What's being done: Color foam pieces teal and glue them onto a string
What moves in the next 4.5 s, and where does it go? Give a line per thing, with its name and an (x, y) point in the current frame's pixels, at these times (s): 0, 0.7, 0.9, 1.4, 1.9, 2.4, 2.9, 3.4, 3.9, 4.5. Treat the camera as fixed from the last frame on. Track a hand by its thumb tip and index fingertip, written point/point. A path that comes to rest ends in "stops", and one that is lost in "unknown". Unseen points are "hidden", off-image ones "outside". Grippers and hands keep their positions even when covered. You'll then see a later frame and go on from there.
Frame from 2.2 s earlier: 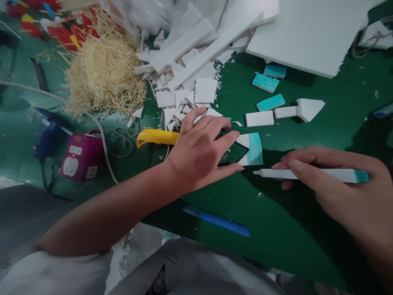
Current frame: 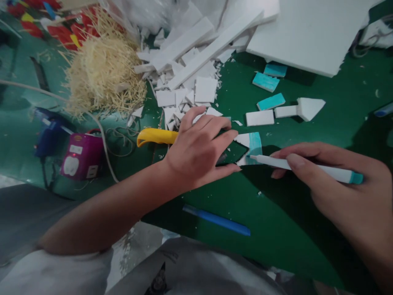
white marker with teal end: (307, 168) (307, 168) (308, 168) (312, 171) (307, 167) (306, 174) (302, 173) (303, 171) (303, 172) (298, 170)

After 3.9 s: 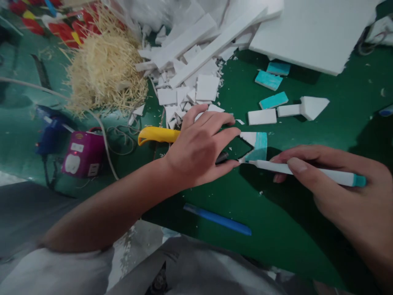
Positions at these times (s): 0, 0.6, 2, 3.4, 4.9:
white marker with teal end: (306, 171) (302, 169) (321, 173) (311, 182) (327, 173)
left hand: (234, 155)/(237, 135) (235, 155)/(237, 135) (236, 144)/(233, 144) (235, 141)/(233, 141) (244, 150)/(234, 148)
right hand: (282, 160)/(276, 166) (280, 157)/(274, 165) (293, 156)/(282, 163) (285, 165)/(275, 176) (313, 155)/(298, 162)

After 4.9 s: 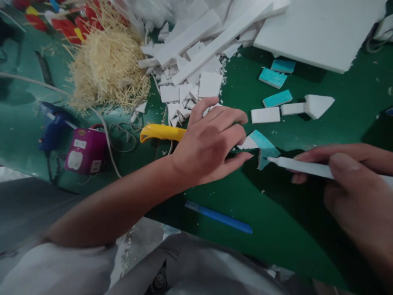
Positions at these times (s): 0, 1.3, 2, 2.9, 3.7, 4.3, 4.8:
white marker with teal end: (332, 172) (347, 165) (337, 172) (324, 170) (322, 172) (316, 165) (321, 169)
V-notched teal and white foam piece: (262, 146) (263, 150) (252, 156) (253, 148) stops
left hand: (247, 148)/(236, 146) (240, 155)/(280, 129) (244, 162)/(271, 127) (245, 157)/(265, 123) (246, 158)/(262, 124) stops
right hand: (317, 154)/(302, 161) (318, 174)/(311, 165) (307, 152)/(293, 160) (297, 153)/(285, 160) (295, 150)/(284, 162) stops

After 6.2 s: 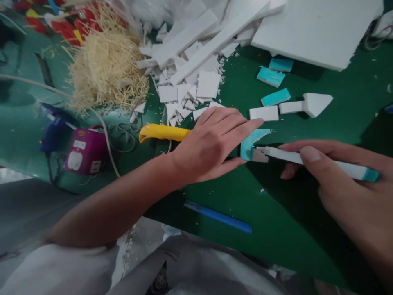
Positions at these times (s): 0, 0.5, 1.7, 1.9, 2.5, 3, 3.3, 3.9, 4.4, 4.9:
white marker with teal end: (317, 162) (319, 166) (319, 164) (318, 164) (326, 161) (326, 164) (325, 163) (323, 164) (325, 170) (322, 164)
right hand: (296, 150)/(284, 159) (297, 149)/(286, 163) (294, 149)/(282, 156) (297, 150)/(286, 157) (306, 147)/(286, 157) (298, 153)/(290, 156) (298, 146)/(290, 155) (297, 149)/(287, 157) (296, 149)/(283, 164) (297, 144)/(285, 158)

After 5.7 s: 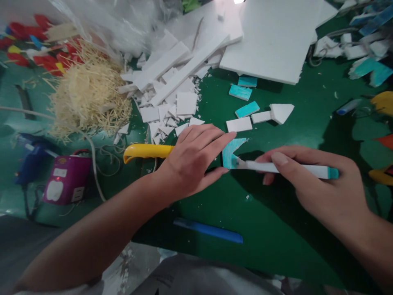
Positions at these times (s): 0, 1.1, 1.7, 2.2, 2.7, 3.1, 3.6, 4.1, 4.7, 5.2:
white marker with teal end: (288, 169) (292, 174) (294, 167) (293, 171) (297, 171) (293, 169) (293, 168) (296, 166) (298, 173) (299, 171)
right hand: (267, 152)/(259, 165) (269, 155)/(260, 171) (274, 151)/(264, 163) (271, 153)/(262, 168) (271, 150)/(262, 168) (271, 151)/(263, 167) (273, 152)/(264, 169) (278, 150)/(266, 165) (271, 153)/(264, 170) (275, 152)/(265, 168)

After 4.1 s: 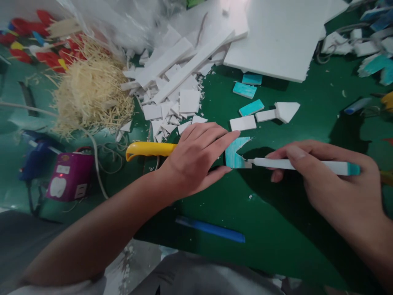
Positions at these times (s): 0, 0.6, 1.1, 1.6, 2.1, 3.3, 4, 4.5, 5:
right hand: (284, 149)/(272, 165) (277, 153)/(269, 170) (281, 151)/(270, 168) (281, 150)/(269, 167) (283, 147)/(272, 163) stops

